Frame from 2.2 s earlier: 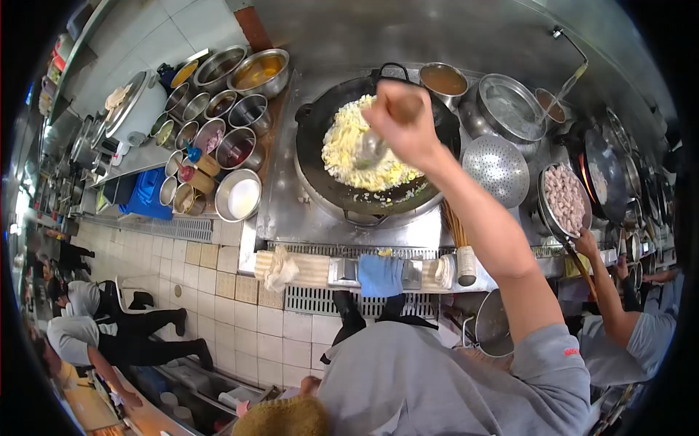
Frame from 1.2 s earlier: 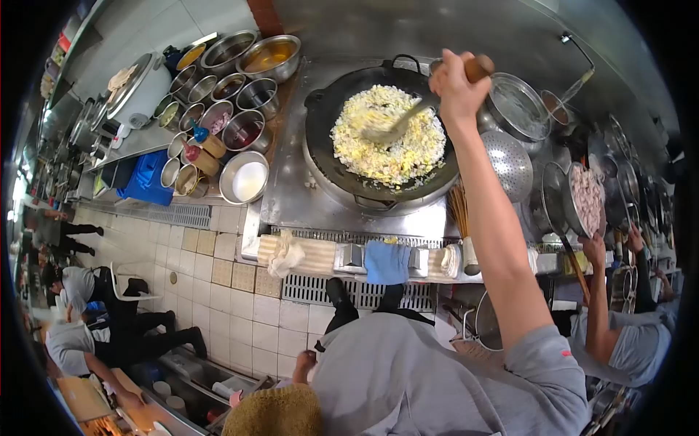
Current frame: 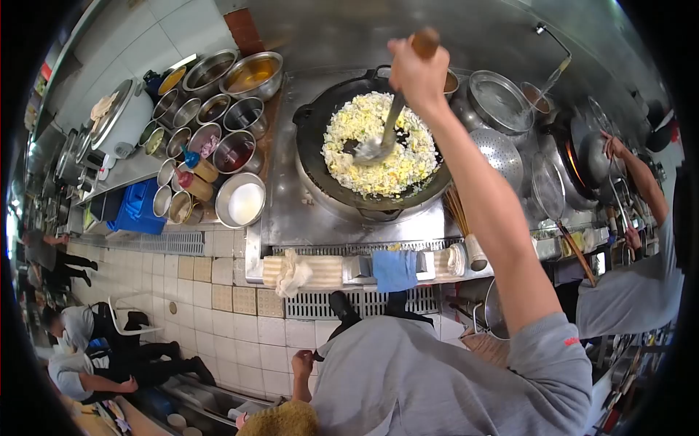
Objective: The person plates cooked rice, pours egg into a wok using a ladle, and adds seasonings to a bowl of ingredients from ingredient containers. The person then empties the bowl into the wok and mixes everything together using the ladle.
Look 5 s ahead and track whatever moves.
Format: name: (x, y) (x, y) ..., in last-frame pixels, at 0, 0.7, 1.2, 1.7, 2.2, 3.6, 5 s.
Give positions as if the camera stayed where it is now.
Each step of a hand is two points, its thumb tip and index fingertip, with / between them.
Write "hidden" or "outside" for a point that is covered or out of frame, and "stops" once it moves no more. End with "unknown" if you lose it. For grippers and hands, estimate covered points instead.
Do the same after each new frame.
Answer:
large black wok: (379, 143) (379, 143) (389, 190) (385, 171) (383, 160) (377, 142) (384, 143)
long metal ladle with wooden grip: (392, 118) (424, 128) (472, 175) (451, 147) (445, 128) (438, 158) (423, 172)
left hand: (310, 352)/(310, 352) (389, 231)/(387, 221) (411, 270)/(387, 276) (409, 242)/(393, 247) (403, 253)/(389, 257) (382, 217)/(375, 217) (385, 217)/(375, 220)
right hand: (394, 41)/(403, 62) (471, 73)/(475, 97) (546, 92)/(548, 113) (516, 56)/(514, 79) (512, 47)/(510, 65) (474, 122)/(479, 147) (416, 228)/(420, 210)

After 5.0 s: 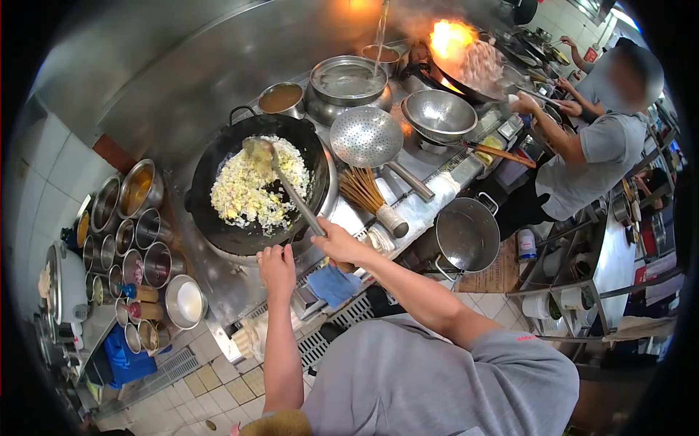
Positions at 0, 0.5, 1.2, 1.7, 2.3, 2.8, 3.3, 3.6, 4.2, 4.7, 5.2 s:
large black wok: (260, 184) (258, 184) (269, 200) (266, 200) (257, 184) stops
long metal ladle with wooden grip: (291, 192) (293, 189) (305, 210) (312, 223) (292, 195) (262, 198) (268, 216) (291, 226) (314, 229) (322, 210) (344, 235)
squeeze bottle with red cap: (147, 311) (147, 311) (147, 311) (147, 311) (147, 311) (147, 311) (144, 309) (145, 309) (127, 347) (201, 256) (206, 275)
left hand: (289, 247)/(284, 254) (288, 247)/(282, 252) (319, 275)/(311, 289) (309, 259)/(302, 275) (291, 245)/(284, 247) (160, 320)/(148, 329) (151, 303)/(139, 313) (154, 303)/(144, 313) (130, 336)/(118, 346) (217, 255)/(203, 230) (218, 287)/(201, 262)
right hand: (313, 240)/(310, 223) (337, 230)/(325, 203) (375, 248)/(358, 219) (392, 248)/(374, 223) (336, 233)/(332, 224) (290, 240)/(287, 228) (304, 255)/(301, 242) (326, 272)/(326, 258) (362, 277)/(355, 265) (360, 270)/(357, 247) (409, 285)/(398, 254)

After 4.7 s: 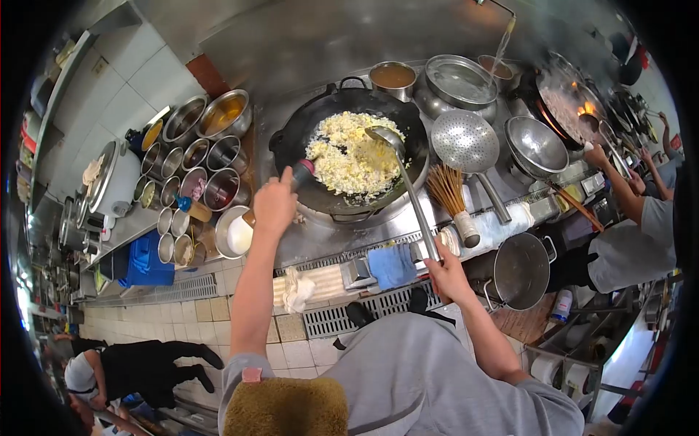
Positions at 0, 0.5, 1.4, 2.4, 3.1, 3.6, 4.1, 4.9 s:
large black wok: (352, 152) (352, 152) (352, 152) (352, 152) (352, 152) (349, 162) (360, 190) (352, 155)
long metal ladle with wooden grip: (412, 194) (426, 225) (381, 208) (381, 179) (373, 146) (415, 221) (422, 200) (413, 153)
squeeze bottle with red cap: (278, 194) (278, 213) (250, 214) (174, 220) (192, 228) stops
left hand: (294, 199)/(289, 170) (284, 229)/(275, 200) (259, 232)/(248, 204) (185, 220)/(168, 222) (258, 237)/(245, 230) (377, 230)/(363, 242) (396, 283)/(384, 293) (373, 223)/(365, 231)
right hand: (426, 263)/(430, 240) (465, 294)/(467, 261) (434, 267)/(432, 238) (416, 244)/(418, 215) (387, 192)/(388, 175) (491, 277)/(477, 243) (482, 261)/(474, 228) (484, 251)/(473, 218)

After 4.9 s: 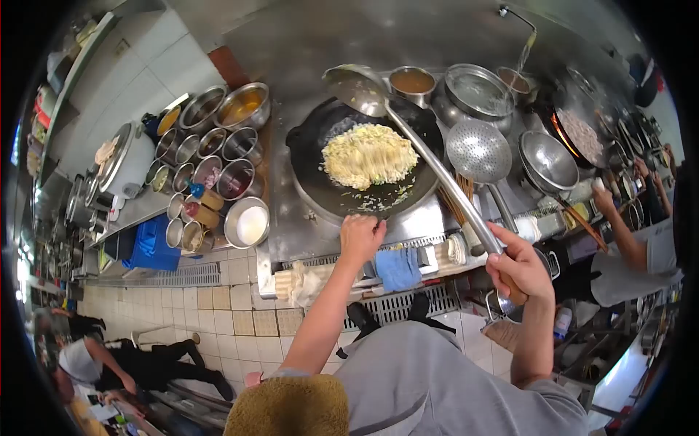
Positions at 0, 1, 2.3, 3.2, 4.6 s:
long metal ladle with wooden grip: (429, 159) (392, 183) (405, 155) (424, 212) (455, 210)
left hand: (384, 224)/(375, 231) (380, 218)/(372, 220) (380, 217)/(373, 219) (384, 225)/(372, 229) (374, 217)/(363, 220)
right hand: (490, 259)/(482, 227) (404, 232)/(405, 211) (412, 203)/(414, 186) (466, 289)/(466, 258) (533, 263)/(519, 227)

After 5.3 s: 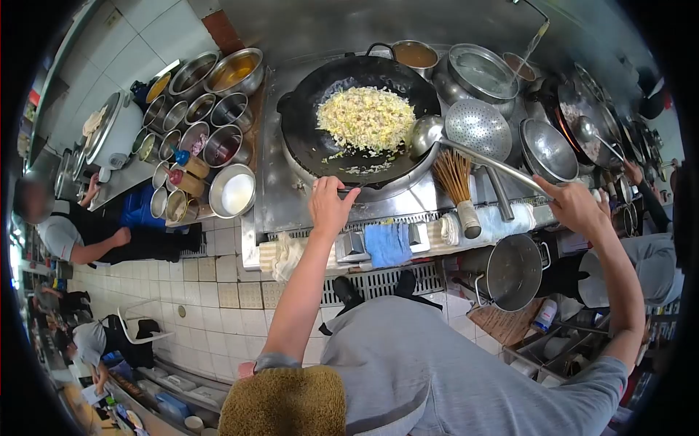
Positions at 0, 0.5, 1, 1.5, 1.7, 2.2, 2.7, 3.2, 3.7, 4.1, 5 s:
large black wok: (362, 122) (361, 122) (360, 121) (359, 122) (358, 149) (365, 160) (364, 155) (365, 119) (364, 119) (362, 155) (367, 144)
long metal ladle with wooden grip: (485, 161) (425, 174) (406, 156) (431, 164) (437, 215) (419, 176) (408, 165) (371, 123) (367, 135) (418, 222) (424, 162)
left hand: (357, 192)/(340, 190) (356, 191)/(340, 189) (358, 191)/(340, 191) (360, 190)/(344, 190) (379, 214)/(362, 219) (388, 260)/(373, 268) (388, 247)/(375, 252) (378, 189)/(365, 191) (378, 190)/(363, 193) (393, 222)/(376, 227) (391, 238)/(378, 245)
right hand: (554, 205)/(536, 176) (503, 222)/(484, 194) (444, 215)/(441, 188) (461, 224)/(465, 194) (499, 289)/(493, 253) (475, 253)/(469, 214) (460, 233)/(456, 197) (393, 174)/(394, 161) (399, 189)/(400, 163) (503, 287)/(491, 251) (477, 229)/(473, 199)

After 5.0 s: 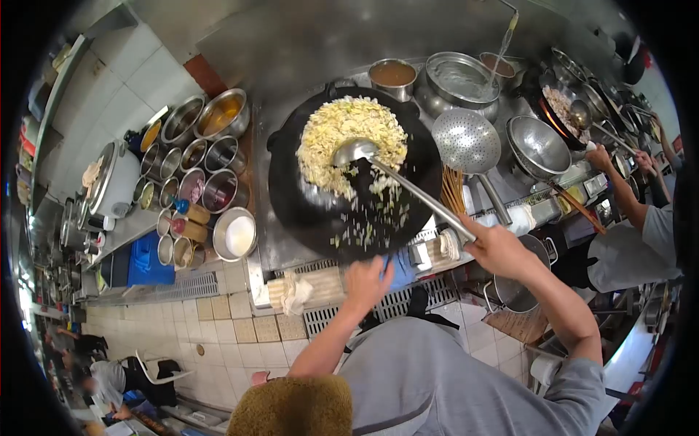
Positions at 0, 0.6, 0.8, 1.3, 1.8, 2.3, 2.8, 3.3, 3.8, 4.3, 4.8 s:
large black wok: (355, 177) (348, 149) (348, 147) (347, 150) (346, 151) (346, 152) (345, 154) (345, 156) (345, 153) (348, 197) (352, 187)
long metal ladle with wooden grip: (411, 187) (418, 156) (372, 166) (362, 164) (353, 179) (372, 185) (369, 186) (376, 158) (396, 203) (432, 235) (410, 211)
left hand: (390, 264)/(378, 272) (374, 217)/(361, 220) (375, 217)/(362, 221) (368, 219)/(358, 224) (368, 221)/(359, 225) (369, 221)/(359, 225) (369, 221)/(358, 225) (369, 220)/(358, 222) (368, 219)/(357, 226) (381, 260)/(365, 272) (387, 278)/(376, 289)
right hand: (471, 245)/(464, 216) (435, 222)/(443, 194) (400, 229)/(401, 203) (393, 224)/(393, 203) (378, 226)/(374, 209) (397, 241)/(395, 221) (392, 243)/(391, 225) (397, 216)/(398, 192) (450, 255)/(440, 225) (501, 309)/(495, 267) (469, 282)/(462, 242)

